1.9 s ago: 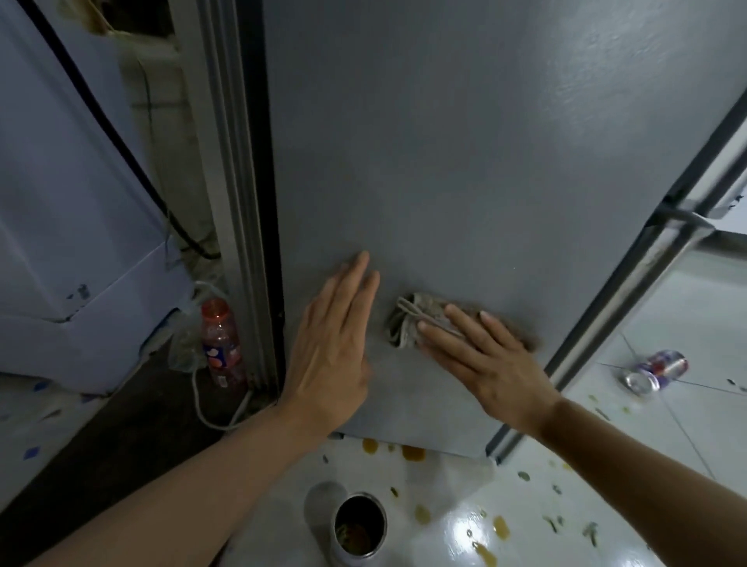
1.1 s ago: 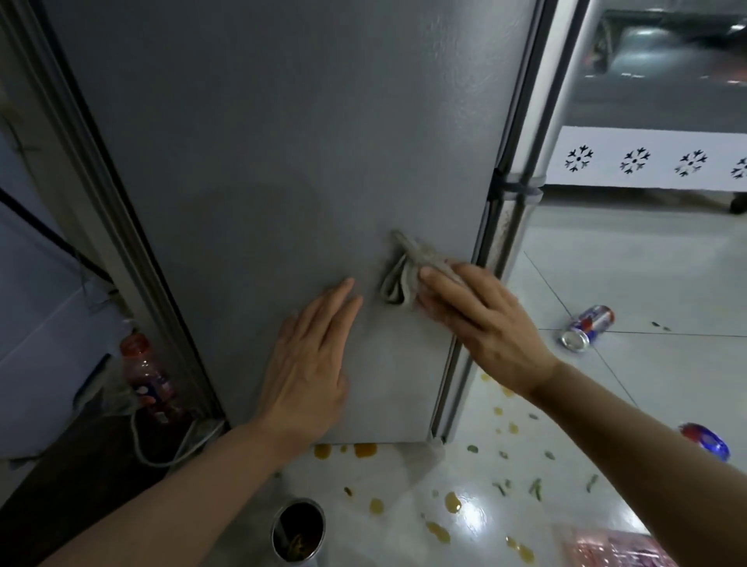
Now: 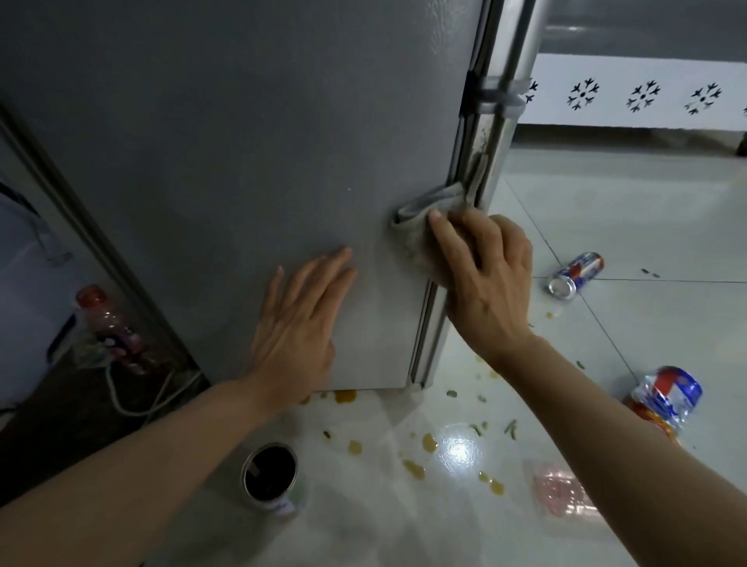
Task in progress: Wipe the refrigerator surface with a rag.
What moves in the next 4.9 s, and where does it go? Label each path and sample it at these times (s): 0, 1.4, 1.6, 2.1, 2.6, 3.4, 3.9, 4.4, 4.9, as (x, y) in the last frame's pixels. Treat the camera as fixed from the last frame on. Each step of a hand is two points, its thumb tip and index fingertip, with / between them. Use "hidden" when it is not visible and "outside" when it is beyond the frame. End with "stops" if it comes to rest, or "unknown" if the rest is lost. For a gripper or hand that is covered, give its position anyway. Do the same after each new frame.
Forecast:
gray rag: (438, 224) (241, 253) (261, 329) (170, 262) (169, 288) (249, 338) (291, 372) (342, 374) (374, 322)
left hand: (316, 339)/(349, 273) (185, 384)/(183, 312) (186, 387)/(180, 319) (161, 386)/(125, 328) (153, 404)/(124, 343) (197, 407)/(184, 350) (220, 416)/(212, 361) (257, 406)/(261, 351) (274, 391)/(313, 353)
right hand: (447, 258)/(442, 212) (265, 280)/(221, 257) (267, 354)/(228, 341) (190, 290)/(144, 268) (199, 306)/(157, 294) (260, 361)/(224, 352) (304, 394)/(280, 389) (353, 386)/(331, 383) (402, 341)/(359, 329)

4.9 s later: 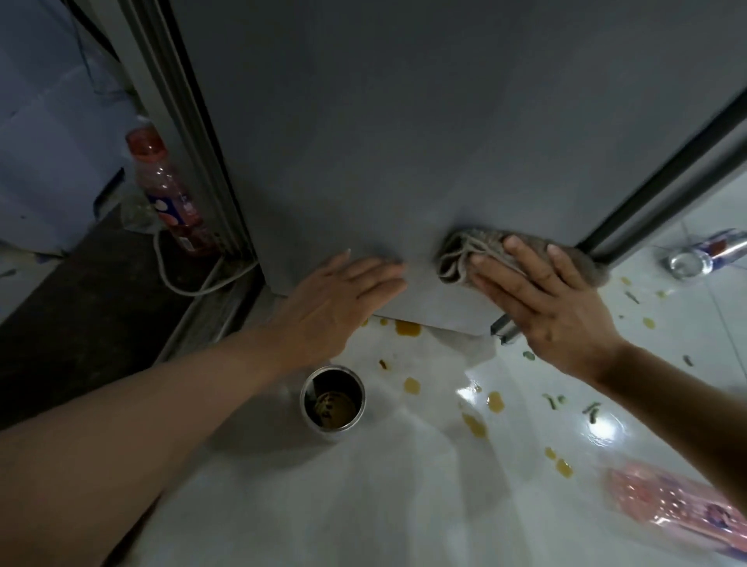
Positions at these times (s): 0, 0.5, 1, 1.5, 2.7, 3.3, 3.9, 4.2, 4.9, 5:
gray rag: (500, 255) (465, 311) (523, 285) (480, 334) (280, 291) (277, 288) (381, 301) (446, 323) (509, 345) (524, 389)
left hand: (347, 308)/(401, 274) (361, 308)/(424, 283) (393, 300)/(434, 285) (402, 311)/(429, 311) (221, 303)/(238, 279) (195, 298)/(223, 275) (270, 311)/(315, 275) (322, 306)/(368, 269) (371, 309)/(419, 279) (381, 308)/(427, 283)
right hand: (531, 288)/(479, 259) (490, 331)/(462, 317) (537, 308)/(523, 293) (498, 346)/(485, 343) (275, 310)/(282, 294) (284, 313)/(270, 297) (401, 337)/(385, 326) (495, 361)/(455, 349) (515, 373)/(500, 356) (540, 390)/(522, 357)

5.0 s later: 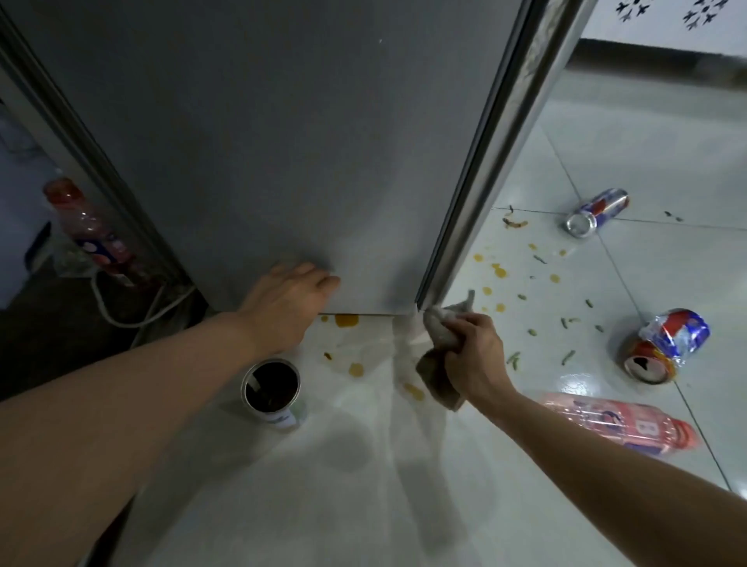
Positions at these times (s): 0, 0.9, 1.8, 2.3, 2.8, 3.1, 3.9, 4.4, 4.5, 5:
gray rag: (444, 348) (423, 318) (501, 168) (572, 24) (583, 10) outside outside hidden hidden hidden
left hand: (302, 300)/(340, 273) (360, 282)/(375, 284) (385, 190)/(411, 187) (368, 111)/(437, 53) (389, 30)/outside (368, 21)/outside outside outside unknown
right hand: (455, 346)/(439, 322) (429, 315)/(448, 305) (489, 155)/(522, 153) outside (503, 51)/outside (512, 26)/outside outside unknown

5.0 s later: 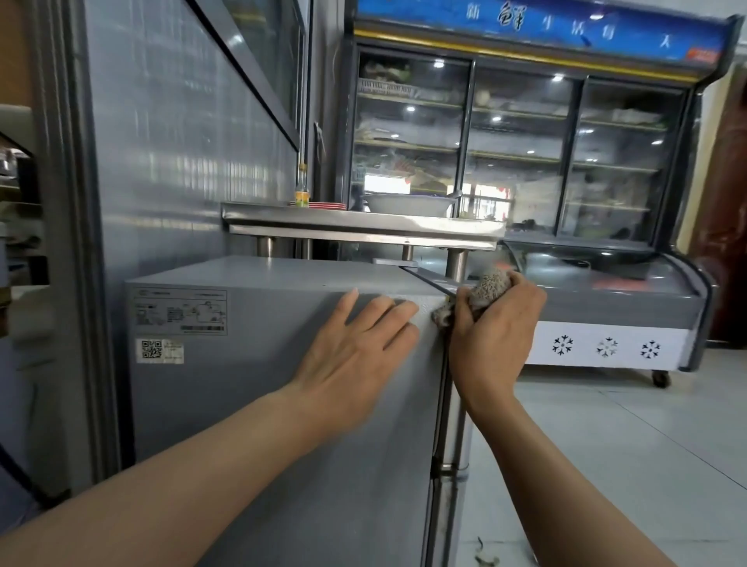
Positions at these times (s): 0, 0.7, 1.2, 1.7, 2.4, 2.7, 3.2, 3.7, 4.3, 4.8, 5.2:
gray rag: (482, 295) (433, 287) (460, 350) (636, 204) outside outside (614, 159) (564, 201) (531, 237) (525, 289) (506, 308)
left hand: (364, 380)/(403, 337) (370, 338)/(390, 299) (365, 351)/(394, 289) (439, 172)/(445, 155) outside outside/(678, 134) (597, 156)/(541, 156) (626, 195)/(569, 177) (569, 277)/(525, 252) (534, 374)/(499, 329) (509, 393)/(494, 343)
right hand: (463, 284)/(501, 273) (428, 318)/(426, 282) (495, 397)/(461, 350) (679, 202)/(595, 200) outside outside (623, 159)/(593, 154) (571, 199)/(541, 196) (536, 237)/(506, 223) (519, 311)/(531, 271) (499, 309)/(495, 299)

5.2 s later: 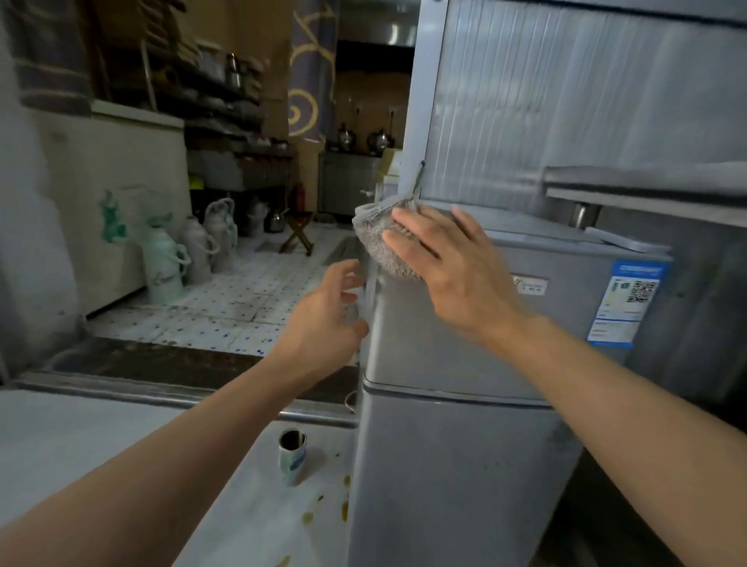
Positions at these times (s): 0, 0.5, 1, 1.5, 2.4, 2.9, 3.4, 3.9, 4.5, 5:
gray rag: (391, 236) (381, 266) (381, 286) (418, 369) (478, 301) (570, 250) (593, 256) (624, 343) (599, 292) (542, 288)
left hand: (366, 319)/(360, 254) (355, 359)/(346, 312) (359, 338)/(364, 310) (373, 317)/(373, 283) (422, 331)/(425, 260) (442, 322)/(453, 253) (470, 328)/(489, 263) (469, 349)/(490, 283) (445, 369)/(475, 307) (421, 378)/(448, 319)
right hand: (436, 258)/(399, 228) (395, 318)/(373, 294) (421, 315)/(397, 303) (442, 396)/(409, 383) (503, 336)/(482, 315) (589, 300)/(577, 261) (590, 310)/(590, 265) (589, 388)/(614, 344) (574, 330)/(580, 294) (550, 313)/(545, 281)

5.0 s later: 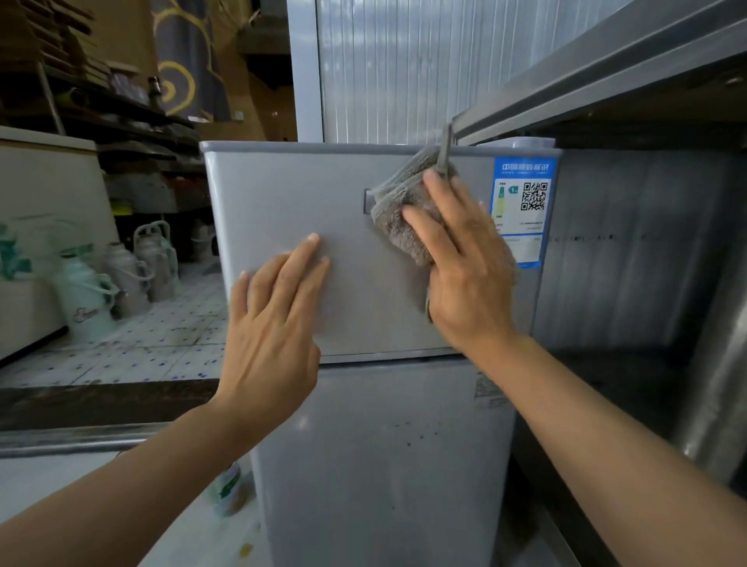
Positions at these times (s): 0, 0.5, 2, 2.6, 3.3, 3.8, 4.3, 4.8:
gray rag: (418, 208) (377, 258) (281, 485) (286, 485) (346, 487) (384, 435) (431, 381) (478, 368)
left hand: (297, 344)/(318, 265) (257, 389)/(276, 309) (196, 513)/(180, 443) (200, 495)/(189, 427) (251, 476)/(243, 407) (282, 486)/(270, 411) (343, 475)/(353, 402) (371, 482)/(395, 413)
right hand: (435, 238)/(417, 196) (400, 283)/(369, 257) (267, 511)/(254, 503) (283, 504)/(262, 500) (360, 497)/(325, 495) (395, 461)/(361, 451) (432, 408)/(416, 395) (489, 388)/(477, 372)

